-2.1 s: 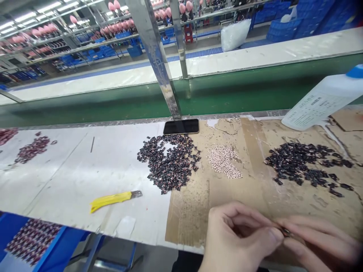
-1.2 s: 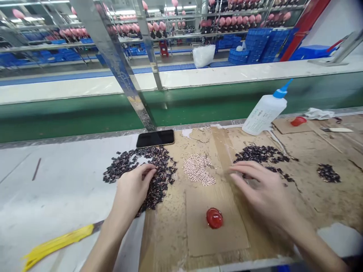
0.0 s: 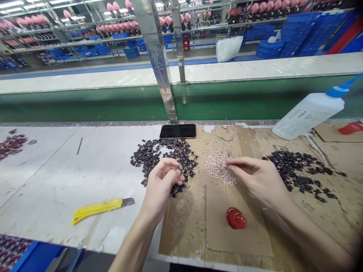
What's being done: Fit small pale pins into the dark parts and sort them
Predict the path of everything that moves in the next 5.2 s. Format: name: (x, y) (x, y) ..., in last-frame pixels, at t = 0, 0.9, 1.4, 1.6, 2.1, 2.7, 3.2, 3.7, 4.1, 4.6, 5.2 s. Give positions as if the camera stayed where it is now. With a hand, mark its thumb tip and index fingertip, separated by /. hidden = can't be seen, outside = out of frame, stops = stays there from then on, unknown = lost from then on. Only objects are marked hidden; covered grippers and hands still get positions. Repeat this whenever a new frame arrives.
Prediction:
small dark part: (181, 171) hidden hidden hidden (210, 216) (215, 218) (256, 238) (257, 239) (256, 242) (264, 242) (289, 219)
small pale pin: hidden (246, 208) (244, 217) (243, 223) (249, 228) (250, 227) (269, 241) (262, 240) (262, 243) hidden hidden
left hand: (179, 169)/(181, 167) (235, 214)/(244, 215) (238, 219)/(245, 231) (237, 223)/(246, 237) (212, 223)/(214, 213) (216, 225)/(215, 220) (258, 242)/(256, 241) (257, 243)/(256, 242) (256, 240)/(255, 242) (266, 244)/(259, 244) (235, 209)/(229, 197)
right hand: (229, 166)/(225, 165) (246, 209)/(256, 196) (243, 218)/(244, 222) (245, 225)/(244, 228) (258, 232)/(251, 231) (255, 229)/(252, 230) (268, 238)/(269, 245) (262, 236)/(262, 244) (261, 243)/(260, 246) (261, 250)/(264, 241) (302, 223)/(299, 224)

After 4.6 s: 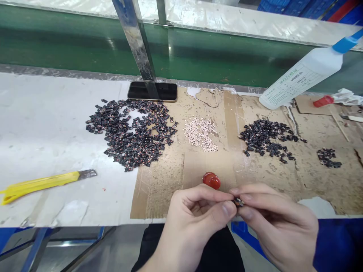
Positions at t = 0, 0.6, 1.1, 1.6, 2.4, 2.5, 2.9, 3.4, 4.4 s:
small dark part: (238, 202) (259, 179) hidden hidden hidden hidden hidden hidden hidden
left hand: (241, 205)/(233, 205) (212, 173)/(207, 163) (169, 140)/(169, 142) (166, 135)/(166, 133) (184, 148)/(179, 144) (184, 149)/(181, 144) (190, 152)/(184, 152) (218, 162)/(232, 158) (238, 204)/(230, 211)
right hand: (232, 207)/(240, 202) (270, 181)/(267, 182) (299, 144)/(298, 144) (205, 140)/(200, 137) (211, 133)/(205, 133) (210, 138)/(204, 138) (213, 135)/(206, 135) (225, 159)/(226, 131) (230, 197)/(232, 205)

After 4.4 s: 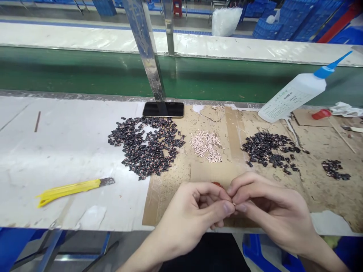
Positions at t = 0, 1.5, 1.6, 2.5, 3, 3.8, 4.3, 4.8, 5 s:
small dark part: hidden (194, 191) (201, 193) (235, 208) (235, 207) (294, 171) hidden hidden hidden
small pale pin: (234, 204) (225, 196) (229, 197) (239, 209) hidden hidden hidden hidden hidden
left hand: (239, 207)/(233, 214) (195, 193)/(201, 190) (202, 196)/(206, 193) (237, 210)/(231, 206) (234, 208)/(222, 213) (174, 163)/(173, 157) (168, 159)/(171, 159) (176, 162)/(172, 157) (177, 165)/(175, 157)
right hand: (233, 203)/(235, 209) (229, 199)/(226, 199) (231, 199)/(230, 201) (237, 208)/(239, 212) (235, 212)/(235, 208) (296, 172)/(294, 170) (258, 157)/(259, 161) (209, 149)/(202, 151) (211, 148)/(203, 151)

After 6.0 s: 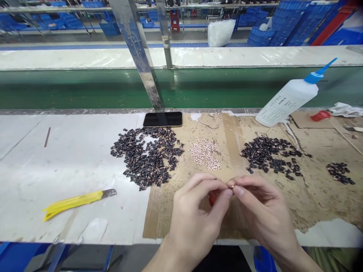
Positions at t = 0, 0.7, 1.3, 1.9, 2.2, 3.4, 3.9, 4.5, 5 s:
small dark part: hidden hidden (203, 202) (198, 202) (219, 210) (230, 215) (248, 208) hidden hidden
small pale pin: (233, 187) (228, 196) (232, 208) (224, 205) (238, 211) hidden hidden hidden hidden
left hand: (225, 190)/(230, 193) (228, 194)/(228, 203) (205, 207)/(212, 199) (197, 206)/(206, 199) (216, 214)/(222, 206) (231, 214)/(222, 217) (224, 196)/(218, 190) (169, 162)/(172, 162) (176, 165)/(175, 168)
right hand: (233, 189)/(236, 185) (230, 199)/(228, 198) (237, 209)/(234, 210) (231, 209)/(226, 206) (239, 210)/(238, 216) (236, 221)/(231, 216) (258, 206)/(256, 202) (270, 163)/(265, 159) (212, 155)/(205, 160)

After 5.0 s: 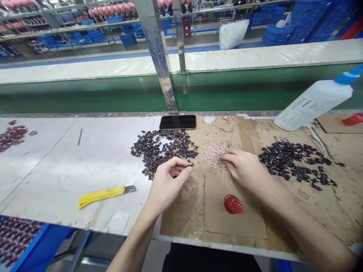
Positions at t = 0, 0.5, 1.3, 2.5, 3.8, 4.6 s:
small dark part: (191, 165) (197, 181) hidden hidden (247, 224) (245, 224)
small pale pin: hidden hidden hidden (250, 217) (258, 227) (249, 227)
left hand: (193, 167)/(191, 169) (196, 181)/(195, 184) (244, 205)/(254, 203) (212, 213)/(220, 213) (247, 224)/(245, 220) (248, 223)/(240, 223)
right hand: (228, 159)/(220, 164) (233, 157)/(227, 155) (254, 197)/(263, 192) (255, 219)/(254, 221) (257, 227)/(259, 233) (252, 229)/(251, 234)

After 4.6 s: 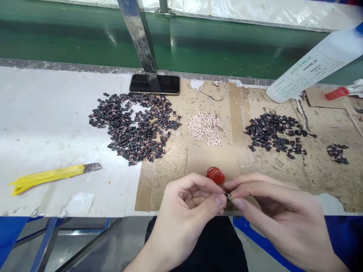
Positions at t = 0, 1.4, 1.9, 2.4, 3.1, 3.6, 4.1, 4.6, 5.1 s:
small dark part: hidden hidden (168, 141) (172, 142) hidden hidden hidden (195, 181) (223, 193)
small pale pin: hidden hidden hidden hidden hidden (230, 196) (232, 187) (223, 181) (233, 195)
left hand: (232, 195)/(224, 196) (155, 133)/(161, 136) (169, 141)/(164, 135) (175, 144)/(179, 132) (220, 168)/(231, 166) (235, 202)/(234, 208) (219, 198)/(217, 195) (197, 185)/(199, 182) (224, 193)/(224, 187)
right hand: (234, 199)/(234, 206) (285, 136)/(279, 135) (215, 134)/(207, 139) (220, 129)/(214, 128) (227, 167)/(234, 157) (229, 197)/(230, 203) (234, 189)/(234, 193) (229, 184)/(225, 184) (234, 195)/(236, 201)

